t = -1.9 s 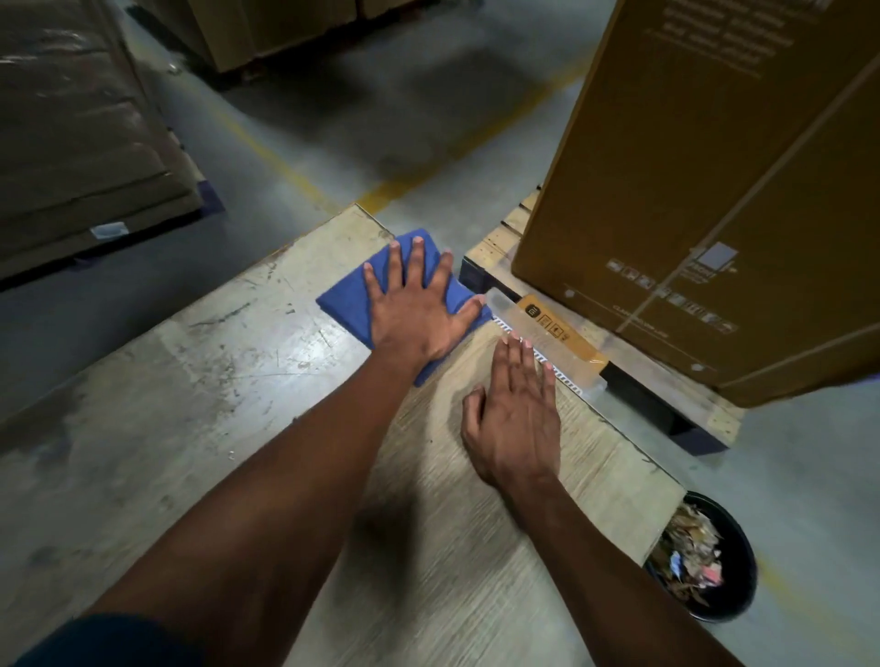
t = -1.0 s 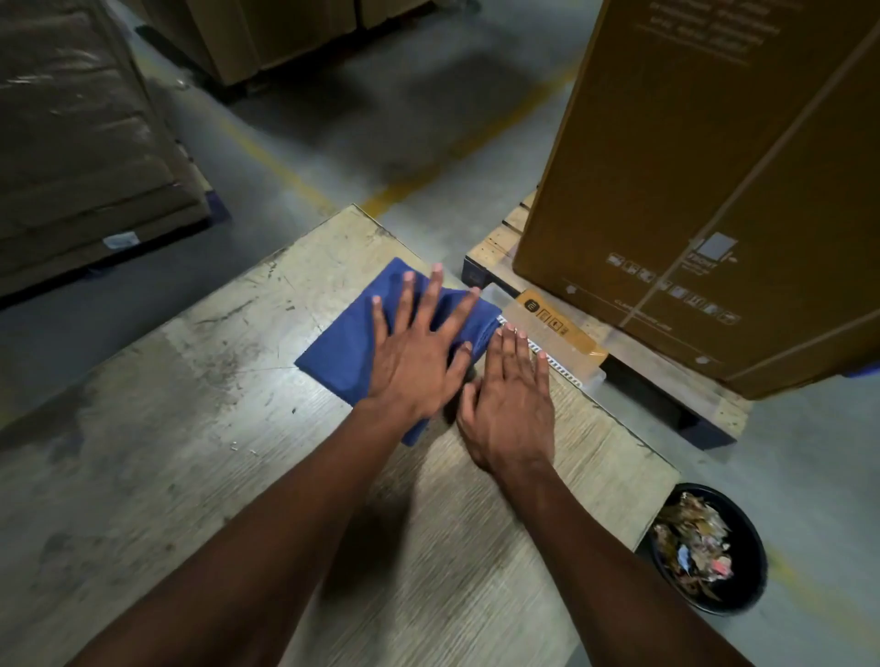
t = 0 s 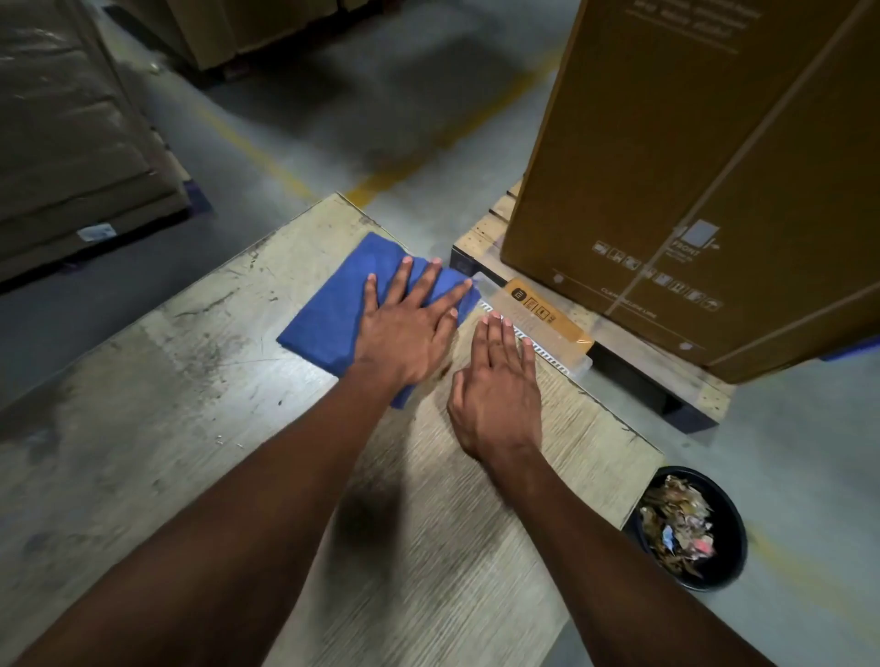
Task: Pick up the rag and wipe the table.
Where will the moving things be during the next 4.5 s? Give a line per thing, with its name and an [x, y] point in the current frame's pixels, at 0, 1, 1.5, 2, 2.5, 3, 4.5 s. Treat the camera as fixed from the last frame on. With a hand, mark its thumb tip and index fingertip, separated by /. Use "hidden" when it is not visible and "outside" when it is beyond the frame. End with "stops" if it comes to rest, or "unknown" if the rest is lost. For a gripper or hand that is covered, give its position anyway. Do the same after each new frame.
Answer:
folded blue rag: [378, 316] [340, 335] [340, 374] [316, 359] [284, 328] [258, 314] [379, 311]
left hand: [453, 309]/[462, 272] [404, 339]/[413, 289] [408, 378]/[370, 313] [383, 351]/[326, 298] [347, 303]/[278, 271] [321, 281]/[247, 262] [441, 306]/[399, 256]

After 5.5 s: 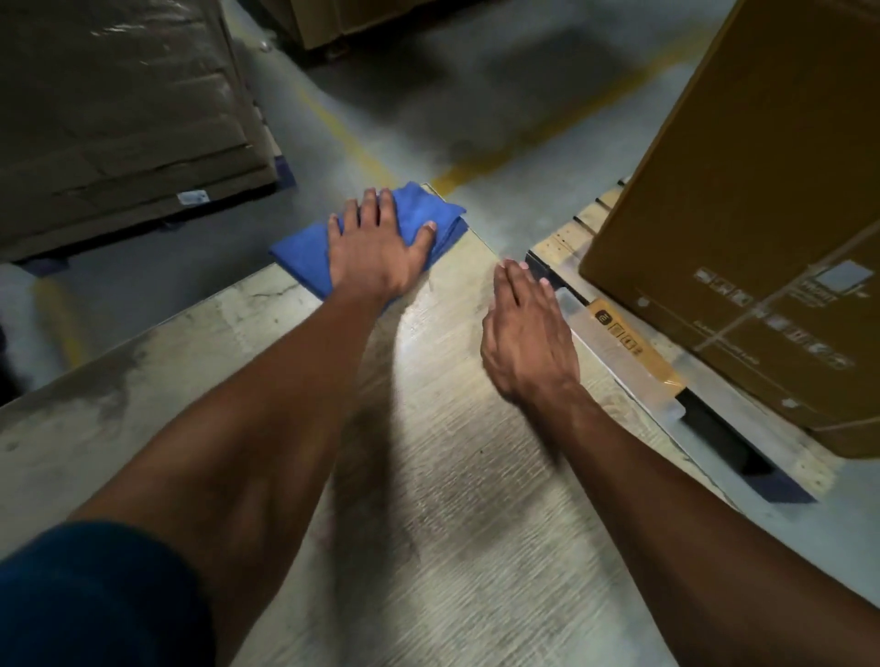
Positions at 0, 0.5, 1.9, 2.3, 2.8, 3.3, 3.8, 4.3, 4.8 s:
folded blue rag: [371, 243] [410, 228] [298, 367] [274, 355] [297, 416] [291, 423] [221, 361] [213, 386] [221, 485]
left hand: [430, 223]/[381, 192] [469, 217]/[425, 177] [367, 344]/[299, 300] [340, 323]/[269, 288] [373, 388]/[300, 337] [365, 393]/[287, 343] [291, 327]/[220, 296] [282, 346]/[212, 307] [294, 445]/[224, 396]
right hand: [494, 305]/[507, 259] [499, 312]/[509, 260] [415, 317]/[427, 262] [407, 320]/[424, 263] [409, 318]/[426, 260] [408, 319]/[427, 262] [401, 323]/[424, 262] [364, 339]/[369, 281] [305, 351]/[298, 298]

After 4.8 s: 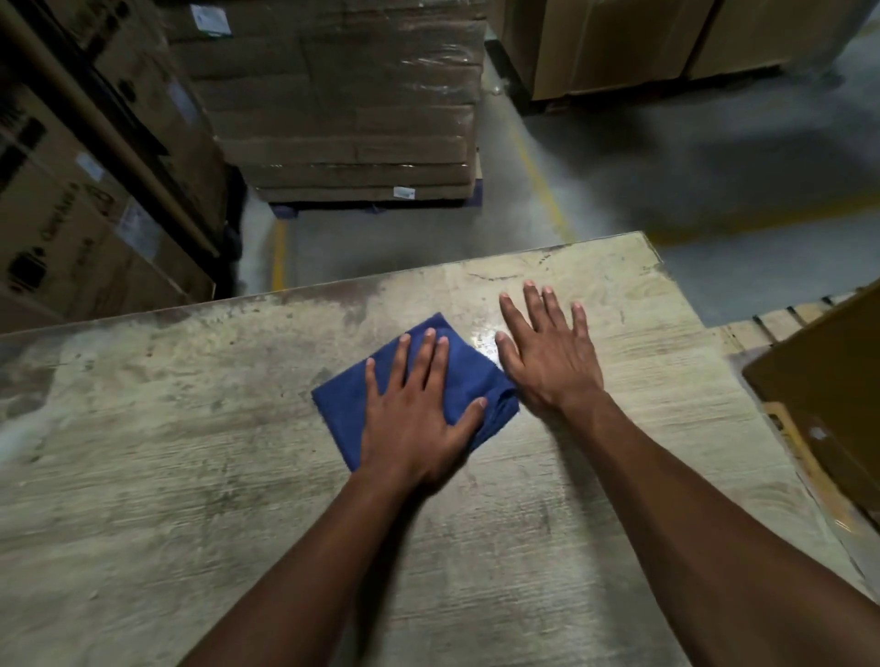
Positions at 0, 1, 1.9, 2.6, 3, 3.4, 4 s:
folded blue rag: [414, 400] [391, 315] [356, 356] [324, 328] [362, 385] [399, 503] [417, 541]
left hand: [478, 394]/[437, 338] [447, 296]/[404, 264] [416, 337]/[368, 298] [380, 305]/[335, 276] [426, 381]/[385, 326] [473, 528]/[444, 434] [362, 427]/[389, 399]
right hand: [503, 329]/[510, 287] [497, 334]/[496, 291] [487, 338]/[496, 293] [460, 330]/[483, 295] [479, 345]/[488, 306] [493, 411]/[503, 382] [376, 491]/[442, 448]

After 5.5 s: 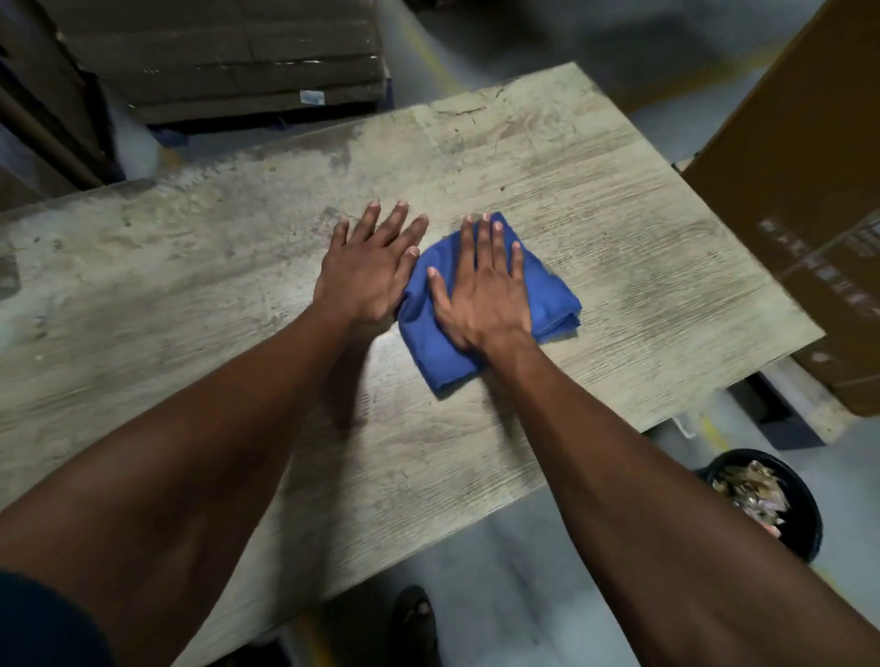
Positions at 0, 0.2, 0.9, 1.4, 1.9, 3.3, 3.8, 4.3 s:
folded blue rag: [484, 303] [480, 375] [493, 301] [488, 375] [494, 443] [521, 370] [570, 281] [576, 364]
left hand: [411, 245]/[418, 209] [413, 248]/[418, 212] [412, 251]/[420, 216] [417, 279]/[421, 241] [429, 289]/[434, 247] [425, 286]/[435, 246] [487, 239]/[485, 203] [490, 235]/[489, 199]
right hand: [434, 268]/[475, 226] [424, 348]/[474, 291] [438, 275]/[484, 233] [446, 336]/[486, 288] [442, 415]/[487, 349] [481, 335]/[510, 289] [534, 244]/[568, 212] [539, 328]/[573, 278]

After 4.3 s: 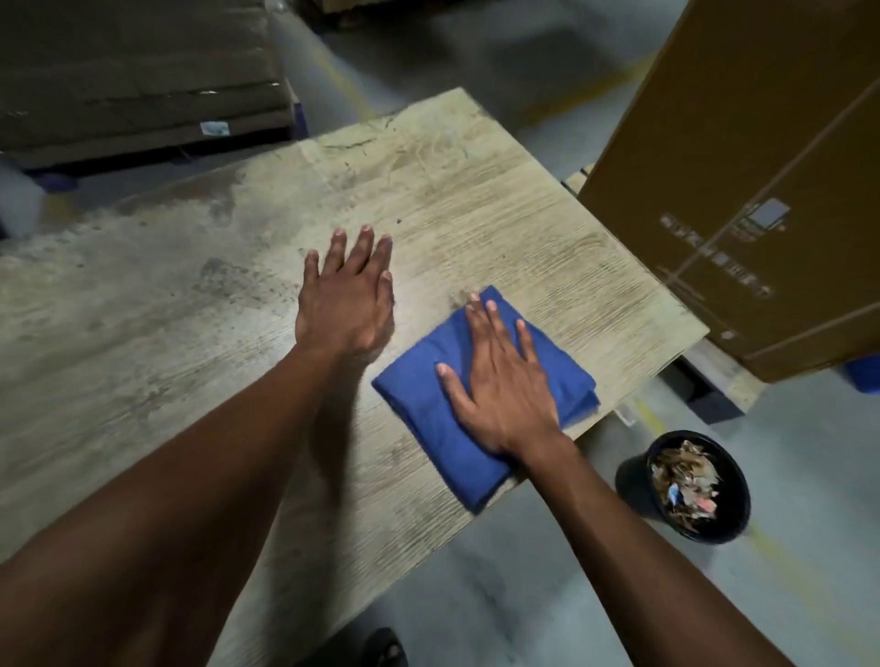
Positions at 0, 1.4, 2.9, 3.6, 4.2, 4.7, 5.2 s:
folded blue rag: [485, 395] [540, 380] [508, 273] [484, 192] [532, 233] [605, 300] [588, 270]
left hand: [385, 273]/[383, 235] [426, 283]/[409, 243] [436, 248]/[427, 216] [433, 238]/[423, 201] [436, 232]/[428, 196] stops
right hand: [444, 364]/[473, 307] [524, 337]/[578, 315] [459, 240]/[494, 204] [450, 162]/[475, 143] [490, 191]/[539, 178] [575, 250]/[629, 245] [560, 224]/[610, 218]

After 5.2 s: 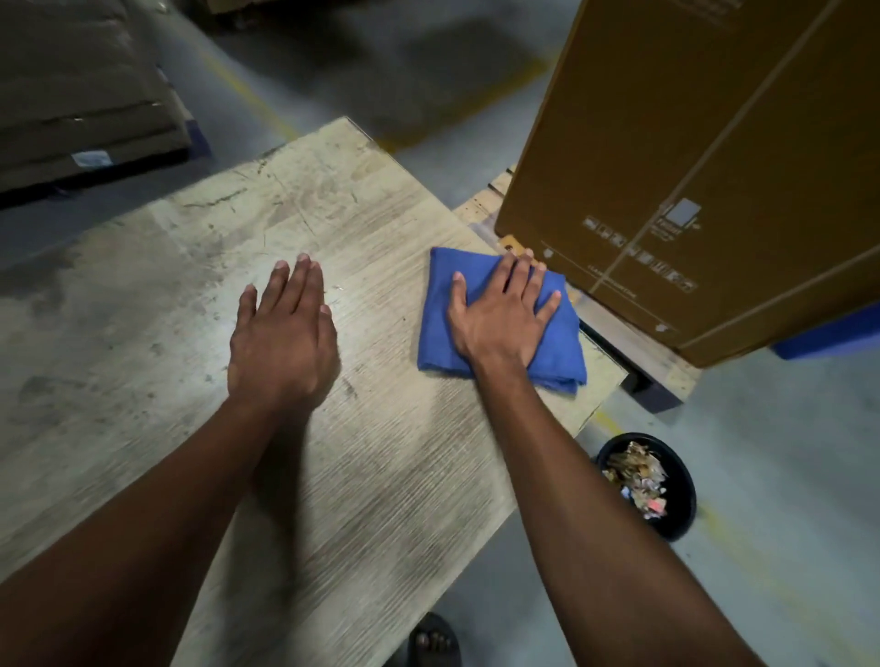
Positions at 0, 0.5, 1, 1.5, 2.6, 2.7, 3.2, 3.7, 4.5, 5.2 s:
folded blue rag: [499, 319] [428, 303] [327, 309] [213, 449] [25, 441] [14, 403] outside outside outside outside
left hand: [321, 307]/[307, 262] [320, 304]/[308, 262] [230, 291]/[261, 270] [157, 371]/[171, 343] [97, 379]/[47, 334] [82, 343]/[30, 301] [41, 318]/outside [10, 401]/outside outside outside
right hand: [461, 275]/[516, 258] [372, 267]/[419, 232] [275, 309]/[268, 253] [192, 410]/[217, 337] [127, 333]/[116, 285] [112, 315]/[101, 267] [95, 308]/[89, 257] [43, 338]/[39, 288] outside/[5, 291] outside/[3, 297]

